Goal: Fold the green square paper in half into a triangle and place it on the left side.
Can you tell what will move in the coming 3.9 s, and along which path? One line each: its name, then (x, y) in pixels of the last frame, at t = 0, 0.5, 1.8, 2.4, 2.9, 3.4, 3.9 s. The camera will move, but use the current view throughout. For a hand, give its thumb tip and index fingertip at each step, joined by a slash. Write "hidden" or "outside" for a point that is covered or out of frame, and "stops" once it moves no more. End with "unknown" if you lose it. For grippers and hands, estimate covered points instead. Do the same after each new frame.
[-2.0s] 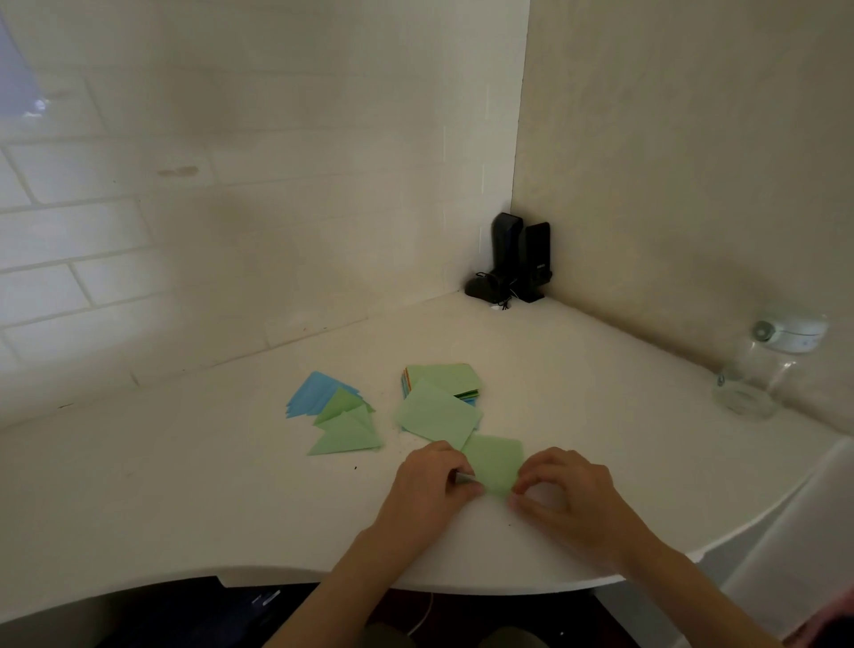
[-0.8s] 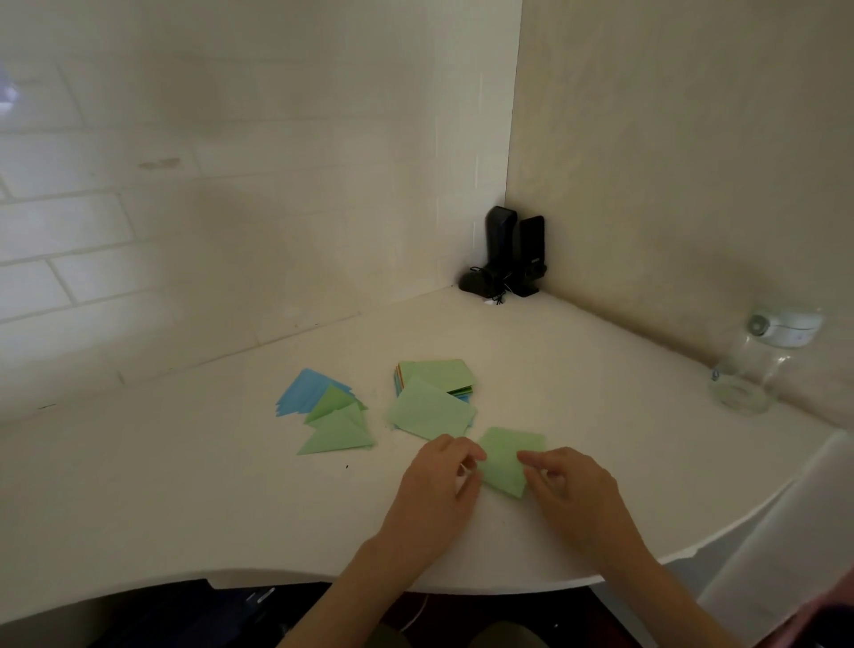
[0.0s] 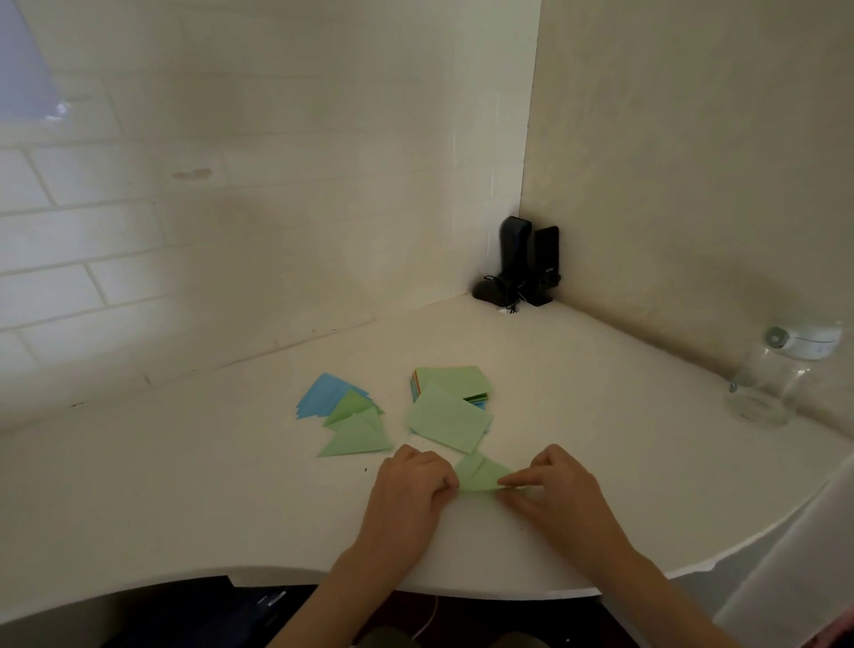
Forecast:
light green paper square: (480, 474) (466, 455) (480, 476) (378, 472) (350, 438) (359, 436) (359, 436)
light green paper square: (448, 420) (448, 420) (448, 420) (420, 418) (443, 431) (455, 457) (479, 457)
left hand: (451, 488)/(455, 490) (464, 469)/(435, 482) (456, 464)/(460, 447) (383, 457)/(391, 448) (345, 436)/(343, 429) (385, 452)/(401, 424) (448, 461)/(454, 467)
right hand: (497, 488)/(493, 478) (481, 467)/(503, 477) (511, 462)/(519, 464) (427, 454)/(428, 431) (468, 456)/(468, 461) (506, 476)/(488, 459) (555, 480)/(506, 445)

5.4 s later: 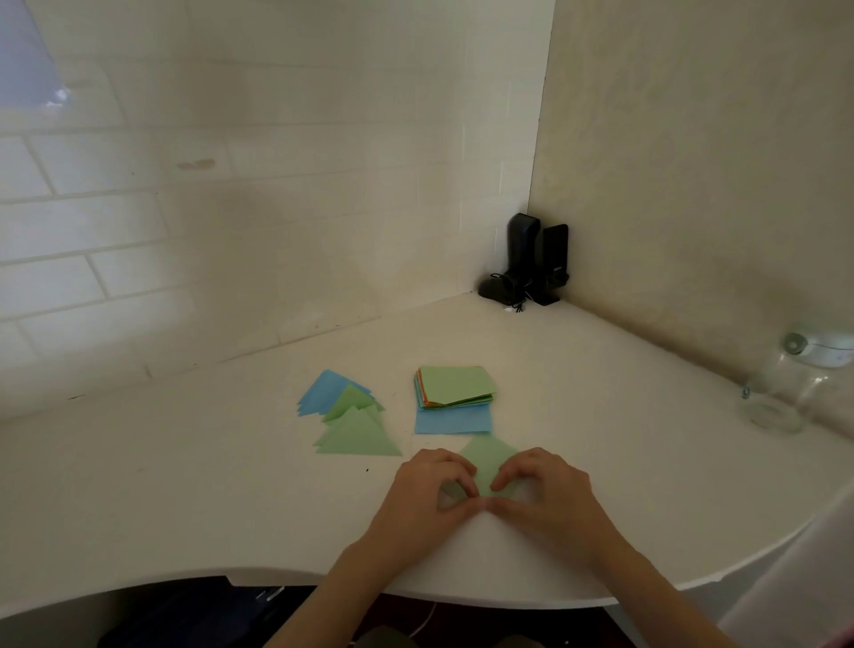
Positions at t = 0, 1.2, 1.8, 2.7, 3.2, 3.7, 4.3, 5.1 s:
light green paper square: (487, 462) (488, 474) (480, 468) (481, 470) (482, 469) (456, 479) stops
left hand: (490, 500)/(478, 493) (473, 493)/(473, 490) (478, 486)/(448, 479) (454, 483)/(461, 480) (495, 512)/(470, 481) (441, 495)/(436, 494) (452, 473)/(421, 482) (417, 494)/(430, 472)
right hand: (481, 499)/(495, 492) (504, 501)/(508, 491) (492, 488)/(504, 499) (497, 499)/(497, 465) (501, 495)/(479, 480) (472, 489)/(472, 479) (461, 470)/(482, 474) (496, 487)/(493, 471)

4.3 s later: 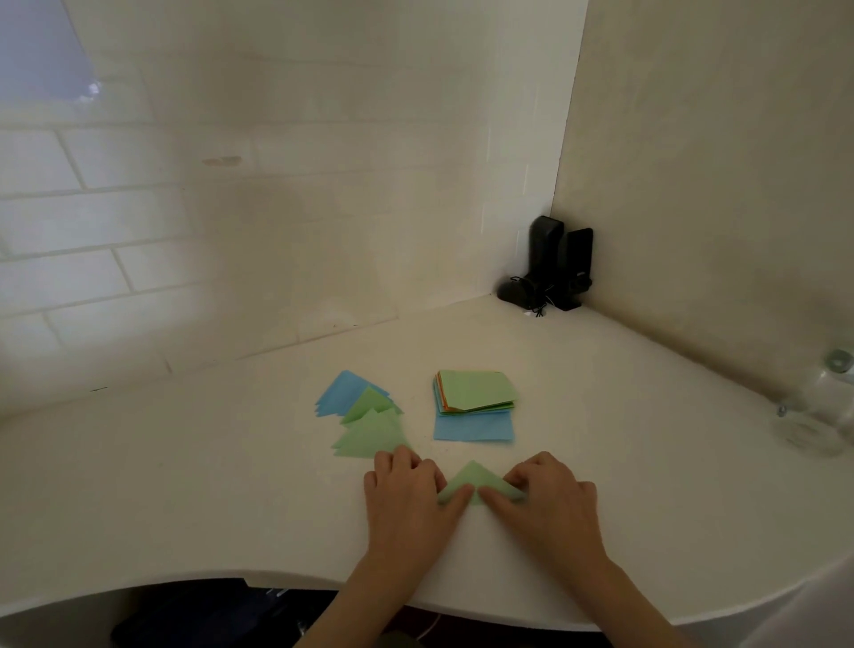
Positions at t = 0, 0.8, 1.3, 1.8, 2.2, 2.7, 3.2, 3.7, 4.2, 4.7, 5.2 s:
light green paper square: (476, 482) (480, 492) (472, 483) (383, 443) (378, 436) (379, 442) stops
light green paper square: (475, 389) (475, 389) (475, 389) (464, 385) (466, 385) (477, 385) (512, 464) (509, 459) (501, 464) (504, 464) (512, 475)
left hand: (473, 483)/(441, 491) (436, 503)/(450, 480) (449, 472)/(450, 464) (368, 447)/(369, 431) (369, 446)/(362, 429) (381, 453)/(373, 425) (505, 515)/(498, 489) (501, 499)/(491, 496) (489, 496)/(490, 471) (479, 511)/(498, 476) (488, 494)/(487, 494)
right hand: (482, 481)/(503, 486) (518, 499)/(515, 483) (517, 476)/(519, 469) (459, 410)/(464, 388) (463, 395)/(456, 400) (497, 394)/(501, 395) (509, 502)/(517, 506) (501, 499)/(510, 499) (511, 506)/(507, 479) (503, 484)/(501, 488) (537, 513)/(527, 514)

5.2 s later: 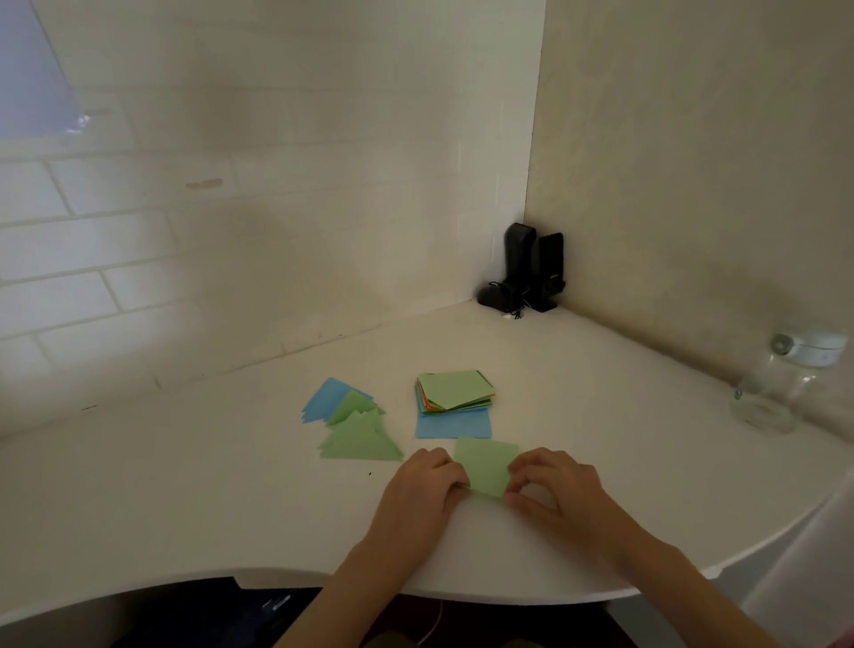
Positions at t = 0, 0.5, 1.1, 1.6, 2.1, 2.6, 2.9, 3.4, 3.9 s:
light green paper square: (487, 465) (484, 461) (484, 465) (497, 477) (496, 479) (468, 476) (470, 469) (467, 476) (469, 478)
left hand: (467, 485)/(466, 486) (482, 473)/(453, 465) (463, 473)/(443, 458) (455, 468)/(470, 458) (493, 516)/(483, 506) (446, 487)/(438, 483) (465, 473)/(441, 480) (446, 472)/(428, 466) (428, 476)/(442, 466)
right hand: (509, 497)/(503, 501) (490, 481)/(508, 492) (496, 483)/(499, 461) (517, 469)/(508, 468) (497, 501)/(493, 480) (486, 487)/(486, 487) (480, 469)/(494, 481) (484, 474)/(504, 466) (505, 489)/(508, 475)

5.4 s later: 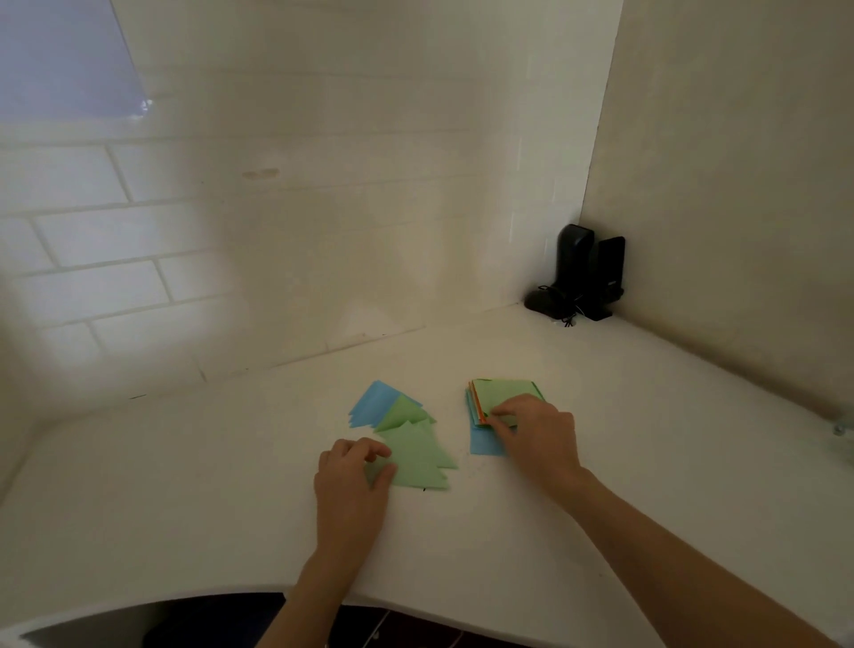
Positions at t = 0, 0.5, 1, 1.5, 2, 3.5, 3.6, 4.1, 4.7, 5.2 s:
light green paper square: (504, 395) (529, 406) (584, 481) (577, 480) (569, 484) (562, 492) (560, 489) (561, 493) (570, 500) (565, 513)
left hand: (390, 467)/(389, 456) (418, 463)/(419, 449) (568, 530)/(561, 498) (568, 514)/(558, 508) (562, 509)/(564, 503) (559, 503)/(535, 495) (564, 500)/(536, 490) (544, 507)/(529, 490) (532, 508)/(547, 511) (544, 540)/(548, 542)
right hand: (492, 411)/(491, 406) (549, 418)/(548, 416) (581, 523)/(579, 526) (571, 522)/(576, 500) (574, 527)/(576, 497) (580, 519)/(591, 530) (569, 516)/(592, 529) (565, 520)/(584, 485) (601, 515)/(572, 494) (591, 560)/(570, 518)

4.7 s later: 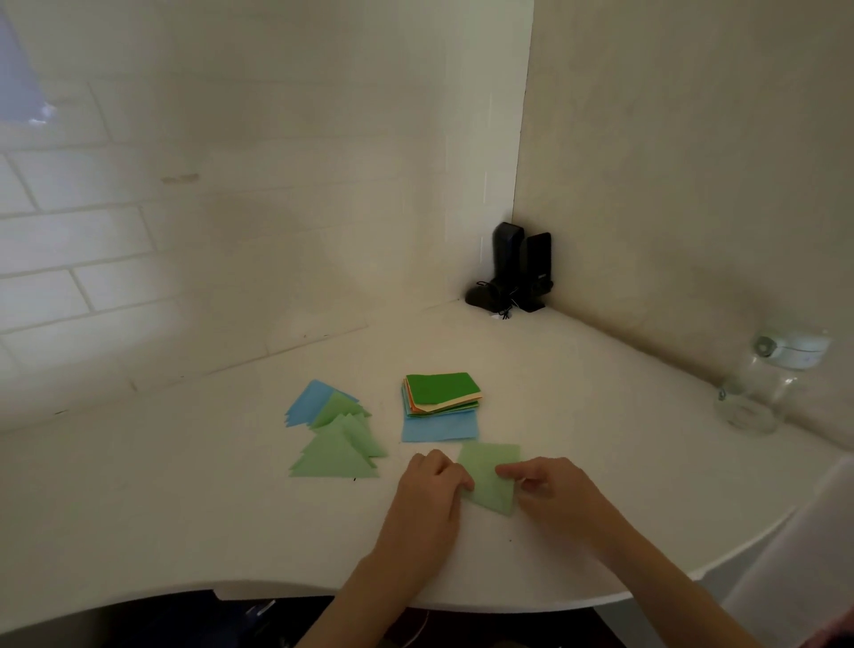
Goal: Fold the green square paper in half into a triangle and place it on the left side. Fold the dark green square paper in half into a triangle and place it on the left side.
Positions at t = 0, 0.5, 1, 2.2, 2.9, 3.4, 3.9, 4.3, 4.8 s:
light green paper square: (488, 474) (477, 493) (446, 483) (449, 484) (388, 479) (325, 468) (325, 450) (336, 459) (336, 459)
dark green paper square: (442, 389) (442, 389) (442, 389) (442, 389) (442, 389) (431, 388) (431, 384) (454, 402) (491, 465)
left hand: (453, 485)/(468, 487) (461, 512)/(466, 514) (430, 491)/(419, 490) (416, 504)/(426, 484) (372, 457)/(374, 449) (327, 468)/(326, 455) (323, 459)/(322, 446) (372, 451)/(377, 435) (474, 499)/(469, 486)
right hand: (517, 486)/(493, 470) (501, 525)/(483, 489) (477, 487)/(480, 497) (482, 489)/(492, 479) (468, 449)/(473, 448) (430, 405)/(436, 382) (434, 391)/(432, 394) (471, 406)/(469, 402) (487, 496)/(483, 496)

